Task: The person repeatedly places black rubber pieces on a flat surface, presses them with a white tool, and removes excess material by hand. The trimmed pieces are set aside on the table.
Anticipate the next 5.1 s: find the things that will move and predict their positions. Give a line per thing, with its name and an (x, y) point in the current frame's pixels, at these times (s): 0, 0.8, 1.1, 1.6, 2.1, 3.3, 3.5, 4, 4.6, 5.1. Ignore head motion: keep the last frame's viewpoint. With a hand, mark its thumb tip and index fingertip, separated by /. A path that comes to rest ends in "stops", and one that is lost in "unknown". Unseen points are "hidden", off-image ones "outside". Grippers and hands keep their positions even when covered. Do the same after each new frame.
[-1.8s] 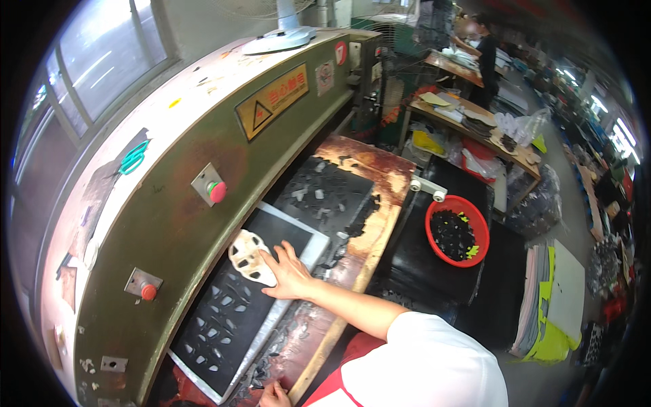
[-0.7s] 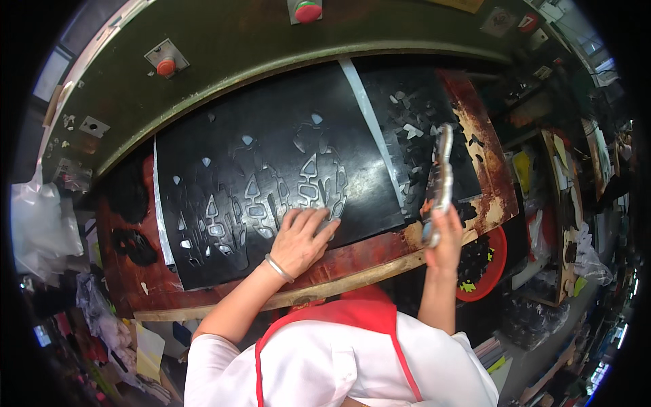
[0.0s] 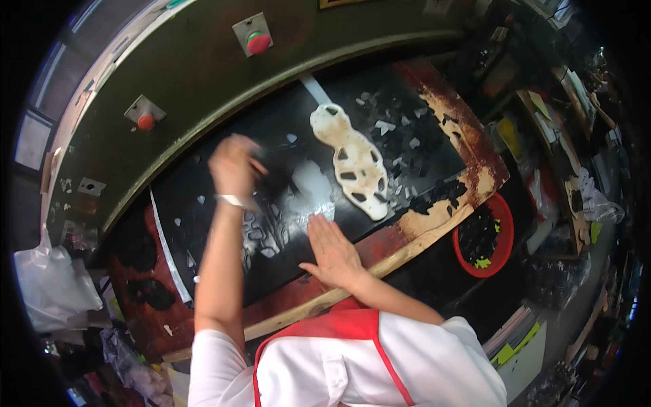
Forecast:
black rubber cutout: (259, 229) (259, 229) (265, 213) (85, 146) hidden hidden hidden hidden hidden hidden
black rubber cutout: (226, 249) (226, 249) (226, 249) (226, 249) (241, 238) (152, 188) (92, 187) hidden hidden hidden
black rubber cutout: (198, 269) (198, 269) (198, 269) (198, 269) (198, 269) (198, 269) (198, 269) (206, 259) (190, 260) (172, 251)
left hand: (246, 140)/(257, 148) (229, 218)/(231, 206) (295, 245)/(293, 232) (52, 141)/(59, 133) (277, 288)/(271, 277) (113, 176)/(121, 170) (53, 168)/(59, 166) (251, 306)/(243, 294) (221, 286)/(214, 278) (196, 281)/(185, 273)
right hand: (304, 265)/(311, 225) (311, 255)/(309, 221) (313, 255)/(307, 225) (318, 252)/(311, 223) (285, 273)/(278, 263) (271, 292)/(258, 262) (272, 291)/(257, 262) (273, 293)/(256, 266) (259, 299)/(260, 290) (253, 301)/(252, 298)

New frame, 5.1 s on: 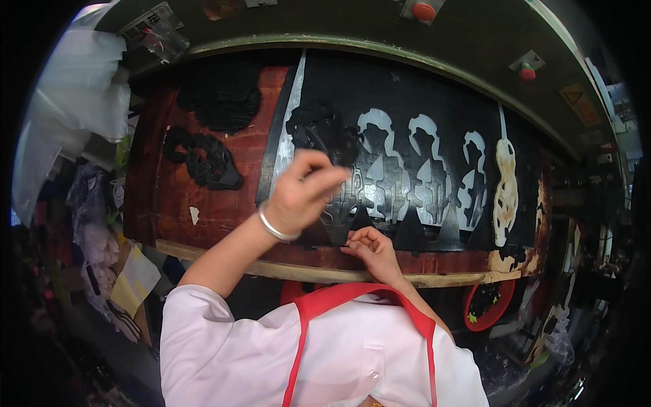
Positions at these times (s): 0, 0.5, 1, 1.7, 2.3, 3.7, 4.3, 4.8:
white sole-shaped cutting die: (506, 191) (506, 191) (506, 191) (506, 191) (506, 191) (532, 231) (526, 200) (342, 109)
large black rubber sheet: (399, 153) (399, 153) (399, 153) (399, 153) (399, 153) (419, 174) (408, 159) (404, 140)
black rubber cutout: (323, 137) (331, 183) (338, 181) (134, 91) (200, 153) hidden hidden hidden
left hand: (331, 191)/(341, 176) (328, 186)/(334, 184) (320, 160)/(329, 171) (95, 59)/(109, 56) (242, 178)/(242, 164) (433, 235)/(431, 231) (336, 162)/(328, 140) (323, 167)/(312, 138)
right hand: (351, 244)/(354, 240) (353, 221)/(348, 227) (355, 200)/(344, 213) (375, 229)/(375, 235) (439, 216)/(438, 220) (543, 259)/(530, 232) (522, 239)/(519, 207) (341, 164)/(353, 122)

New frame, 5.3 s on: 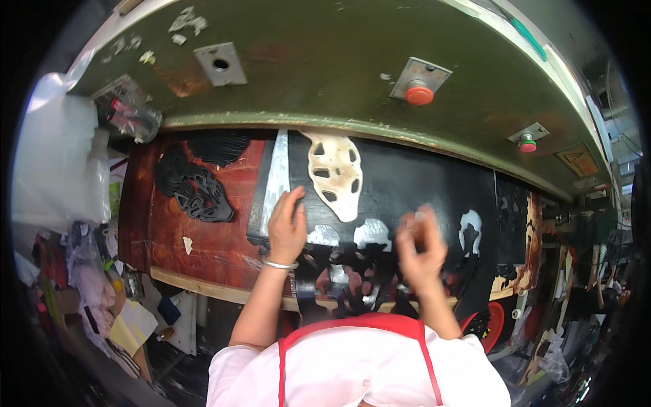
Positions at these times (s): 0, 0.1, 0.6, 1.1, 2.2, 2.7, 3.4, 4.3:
white sole-shaped cutting die: (334, 168) (334, 168) (334, 168) (334, 168) (399, 208) (372, 203) (380, 173) hidden
large black rubber sheet: (387, 214) (384, 211) (389, 208) (392, 212) (383, 228) (383, 228) (383, 228) (384, 207)
red-brown sliding press table: (341, 285) (344, 267) (354, 224) (353, 237) (339, 304) (339, 304) (339, 304) (358, 222)
left hand: (299, 208)/(297, 189) (289, 206)/(285, 191) (301, 201)/(291, 211) (297, 237)/(290, 244) (298, 252)/(294, 234) (356, 154)/(364, 146) (276, 282)/(272, 271) (290, 201)/(282, 207)
right hand: (404, 236)/(424, 212) (473, 192)/(499, 179) (503, 160)/(534, 162) (499, 243)/(496, 251) (389, 268)/(418, 225) (364, 256)/(391, 220) (370, 210)/(400, 174) (497, 192)/(511, 198)

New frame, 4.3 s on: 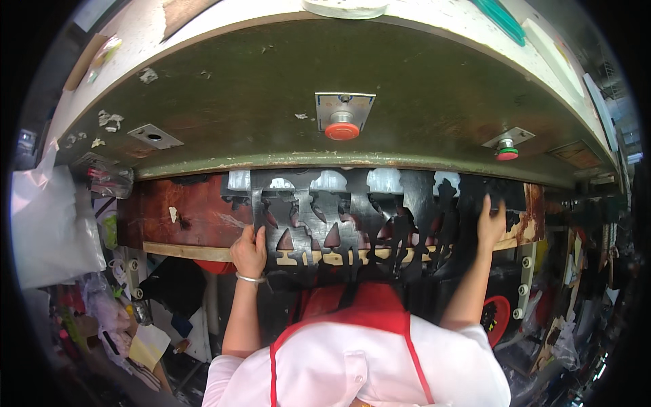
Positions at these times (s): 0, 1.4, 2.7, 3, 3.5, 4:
white sole-shaped cutting die: hidden (396, 236) hidden (376, 182) (377, 220) (451, 241)
large black rubber sheet: (361, 219) (360, 250) (349, 202) (364, 212) (357, 241) (345, 245)
red-brown sliding press table: (336, 236) (329, 328) (370, 238) (390, 273) (344, 336) (344, 336)
left hand: (261, 227)/(256, 233) (263, 322)/(266, 322) (234, 218)/(231, 221) (234, 250)/(233, 244) (253, 304)/(257, 307) (252, 313)/(254, 314)
right hand: (484, 193)/(502, 197) (389, 287)/(415, 252) (458, 213)/(462, 216) (460, 244)/(466, 243) (365, 265)/(396, 229) (427, 286)/(461, 261)

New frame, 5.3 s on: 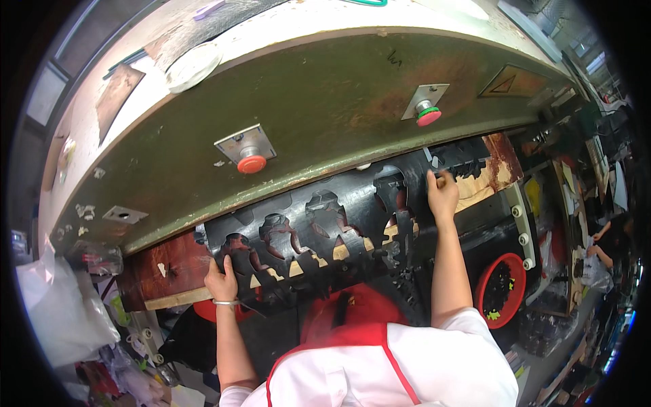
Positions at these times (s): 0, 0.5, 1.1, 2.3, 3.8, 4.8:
white sole-shaped cutting die: hidden (368, 176) (397, 224) (426, 244) hidden (407, 216)
large black rubber sheet: (320, 224) (320, 223) (316, 246) (319, 242) (306, 230) (311, 254)
red-brown sliding press table: (325, 244) (333, 276) (356, 335) (356, 335) (327, 244) (425, 342)
left hand: (226, 257)/(222, 260) (233, 298)/(235, 300) (255, 338)/(253, 339) (255, 349)/(255, 350) (210, 255)/(213, 262) (238, 301)/(223, 292)
right hand: (425, 171)/(440, 167) (446, 228)/(455, 220) (407, 268)/(429, 223) (425, 287)/(445, 265) (407, 144)/(448, 121) (407, 259)/(424, 215)

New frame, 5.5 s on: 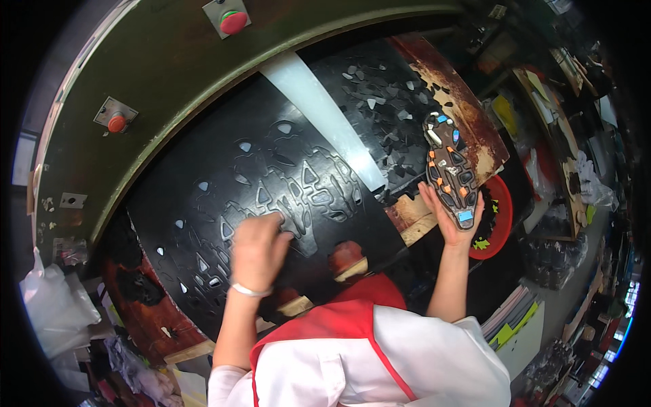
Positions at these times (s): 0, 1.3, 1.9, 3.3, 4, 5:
white sole-shaped cutting die: (450, 171) (423, 170) stops
black rubber cutout: (325, 181) (268, 156) hidden hidden hidden hidden
black rubber cutout: (277, 198) (277, 198) (277, 198) (97, 176) hidden hidden
black rubber cutout: (232, 226) (232, 226) (232, 226) (232, 226) (253, 233) (165, 175)
left hand: (285, 239)/(279, 219) (214, 133)/(238, 136) (119, 158)/(135, 150) unknown
right hand: (480, 189)/(450, 167) (352, 209)/(358, 220) (445, 208)/(450, 204) (343, 230)/(347, 218) (294, 256)/(305, 261) (277, 247)/(286, 256)

